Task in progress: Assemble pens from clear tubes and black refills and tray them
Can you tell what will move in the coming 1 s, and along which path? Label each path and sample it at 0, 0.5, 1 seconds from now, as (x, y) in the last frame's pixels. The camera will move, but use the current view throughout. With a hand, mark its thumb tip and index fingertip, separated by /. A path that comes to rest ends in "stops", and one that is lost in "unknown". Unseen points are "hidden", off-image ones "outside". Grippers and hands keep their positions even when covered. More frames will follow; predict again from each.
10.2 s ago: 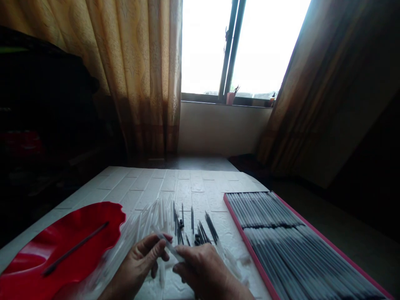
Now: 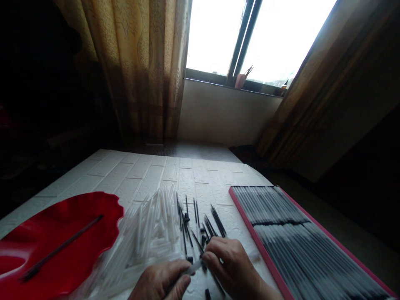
clear pen tube: (194, 267) (194, 265) (198, 258)
left hand: (189, 276)/(196, 282) (189, 275)/(195, 281) (185, 263)/(186, 286)
right hand: (205, 252)/(207, 267) (205, 255)/(202, 261) (214, 243)/(215, 256)

